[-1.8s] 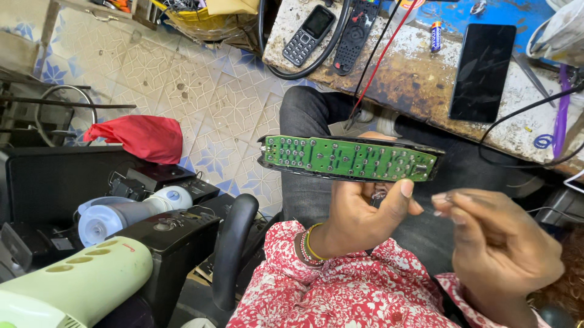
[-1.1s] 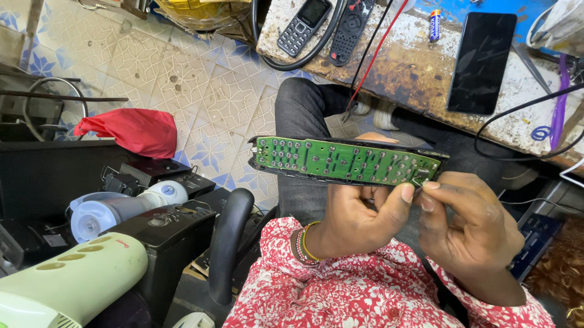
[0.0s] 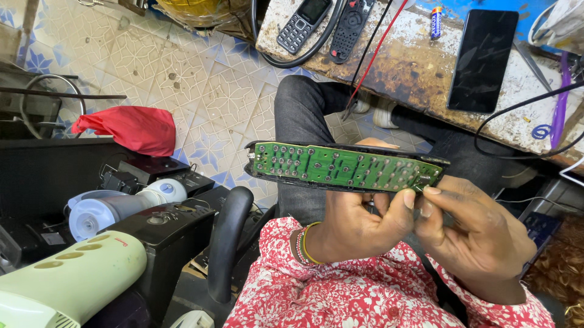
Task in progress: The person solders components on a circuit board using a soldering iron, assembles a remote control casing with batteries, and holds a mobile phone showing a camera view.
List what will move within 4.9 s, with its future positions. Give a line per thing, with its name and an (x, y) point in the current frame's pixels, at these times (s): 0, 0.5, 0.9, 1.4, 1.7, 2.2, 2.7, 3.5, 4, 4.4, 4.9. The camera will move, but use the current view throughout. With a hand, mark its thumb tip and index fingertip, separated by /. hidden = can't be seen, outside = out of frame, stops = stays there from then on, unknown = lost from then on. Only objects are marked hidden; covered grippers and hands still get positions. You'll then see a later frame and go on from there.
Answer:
opened remote control with green circuit board: (347, 168) (347, 166) (350, 157) (383, 134) (390, 137) (394, 139) (354, 126) (327, 151) (352, 120) (359, 126) (355, 120)
blue Kodak battery: (435, 23) (435, 23) (435, 23) (435, 23) (435, 23) (435, 23) (435, 23) (408, 93) (386, 151) (374, 168) (366, 168)
small metal scalpel blade: (420, 190) (424, 191) (498, 163) (503, 153) (519, 173) (522, 185) (524, 142) (534, 94) stops
left hand: (409, 193)/(393, 198) (409, 194)/(394, 196) (404, 196)/(376, 211) (397, 177)/(369, 183) (415, 97)/(430, 66) (414, 80)/(429, 41) (361, 136)/(362, 116) (312, 131)/(338, 139) (350, 103)/(361, 114) (357, 107)/(368, 117) (351, 100)/(365, 106)
right hand: (425, 197)/(435, 190) (434, 206)/(439, 189) (425, 199)/(464, 155) (439, 183)/(475, 143) (445, 199)/(492, 160) (443, 203)/(492, 174) (501, 152)/(490, 137) (422, 10)/(435, 2) (399, 146)/(413, 132) (382, 165)/(398, 149) (371, 182)/(372, 180)

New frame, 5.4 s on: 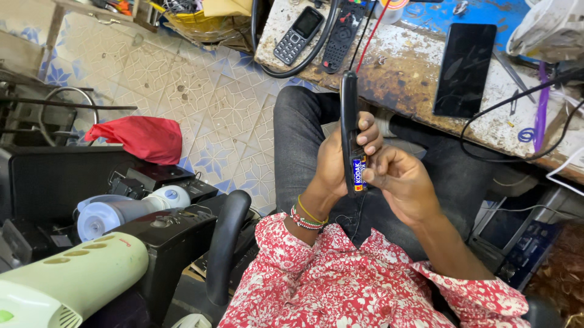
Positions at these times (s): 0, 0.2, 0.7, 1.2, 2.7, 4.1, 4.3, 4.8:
opened remote control with green circuit board: (351, 134) (355, 136) (354, 132) (349, 130) (326, 125) (345, 125) (365, 127) hidden
black-screen smartphone: (464, 70) (464, 70) (464, 62) (437, 113) (411, 131) (375, 174) (366, 174) (370, 171)
left hand: (347, 112)/(364, 122) (345, 111)/(366, 122) (355, 131)/(357, 116) (351, 131)/(352, 116) (329, 127)/(329, 105) (363, 137)/(364, 118) (369, 146)/(367, 120) (372, 147)/(372, 130)
right hand: (364, 180)/(382, 179) (391, 146)/(400, 139) (435, 81)/(495, 57) (442, 136)/(420, 101) (452, 132)/(399, 121) (393, 201)/(371, 169) (386, 194)/(361, 165) (390, 187)/(367, 165)

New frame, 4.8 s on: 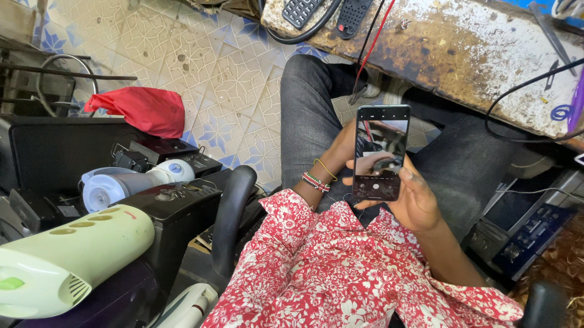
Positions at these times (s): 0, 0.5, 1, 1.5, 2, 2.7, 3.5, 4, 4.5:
black-screen smartphone: (381, 153) (387, 152) (386, 151) (383, 149) (429, 137) (425, 139) (426, 137) (417, 140) (377, 152)
left hand: (383, 126)/(384, 107) (383, 127)/(382, 117) (382, 130)/(380, 127) (380, 132)/(377, 133) (378, 123)/(387, 105) (372, 128)/(382, 100) (363, 118)/(382, 99) (376, 123)/(385, 113) (376, 136)/(379, 133)
right hand: (402, 170)/(378, 146) (409, 170)/(383, 148) (406, 166)/(382, 150) (403, 162)/(380, 148) (450, 157)/(428, 140) (446, 158)/(427, 132) (446, 158)/(426, 132) (433, 160)/(415, 134) (394, 167)/(372, 149)

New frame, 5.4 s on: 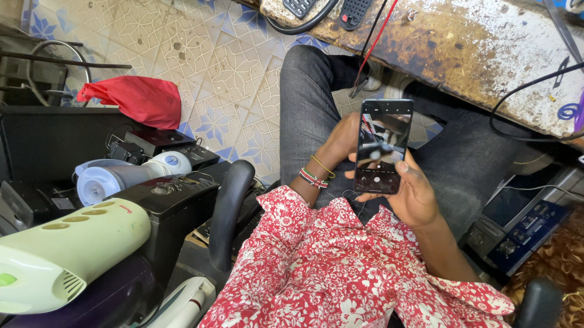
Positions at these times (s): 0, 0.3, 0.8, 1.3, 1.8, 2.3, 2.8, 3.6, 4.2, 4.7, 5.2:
black-screen smartphone: (383, 147) (383, 147) (383, 146) (383, 146) (381, 146) (382, 145) (383, 145) (404, 139) (409, 138) (385, 145) (385, 145)
left hand: (376, 130)/(372, 130) (375, 127)/(372, 124) (375, 126)/(374, 124) (375, 124)/(370, 128) (374, 122)/(367, 130) (372, 122)/(365, 129) (373, 123)/(367, 126) (376, 111)/(377, 98) (379, 113)/(381, 95) (387, 141)/(385, 105) (386, 152)/(386, 117)
right hand: (401, 163)/(378, 145) (399, 164)/(378, 146) (398, 164)/(378, 145) (397, 163)/(378, 145) (396, 162)/(376, 144) (397, 162)/(377, 143) (398, 161)/(379, 141) (420, 157)/(397, 137) (424, 157)/(405, 135) (399, 162)/(381, 139) (398, 162)/(379, 142)

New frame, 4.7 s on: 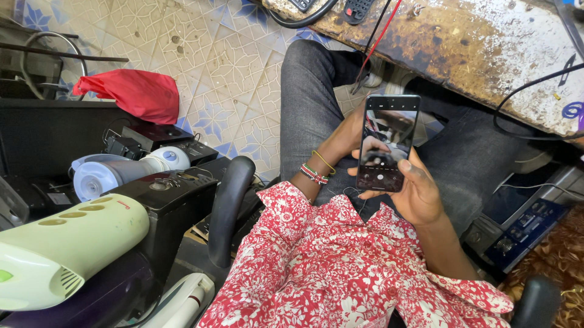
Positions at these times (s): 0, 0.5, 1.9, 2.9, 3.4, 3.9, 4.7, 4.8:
black-screen smartphone: (388, 143) (387, 143) (391, 141) (391, 141) (427, 130) (393, 142) (386, 143) (387, 143)
left hand: (388, 139)/(387, 103) (387, 150)/(388, 115) (384, 152)/(392, 123) (388, 135)/(391, 115) (371, 102)/(375, 85) (383, 121)/(388, 98) (387, 151)/(386, 120) (387, 149)/(385, 118)
right hand: (402, 161)/(383, 137) (400, 161)/(382, 140) (404, 161)/(386, 139) (404, 160)/(385, 137) (441, 152)/(422, 131) (407, 162)/(389, 138) (400, 162)/(378, 140) (401, 162)/(380, 139)

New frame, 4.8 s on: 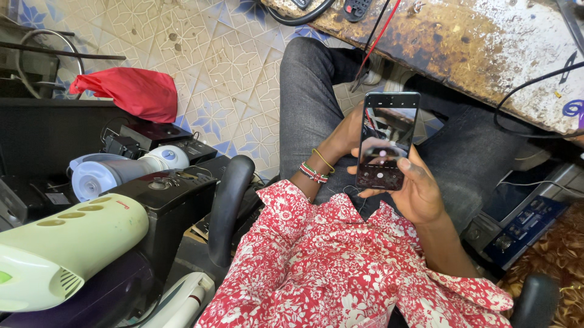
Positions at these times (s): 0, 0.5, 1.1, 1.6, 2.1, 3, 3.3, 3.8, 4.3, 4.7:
opened remote control with green circuit board: hidden (376, 86) (365, 91) (364, 97) hidden hidden hidden hidden hidden hidden
left hand: (387, 147)/(385, 116) (380, 116)/(383, 93) (373, 96)/(371, 91) (373, 99)/(378, 94) (383, 139)/(389, 105) (387, 143)/(389, 109) (389, 143)/(389, 108) (387, 144)/(385, 109) stops

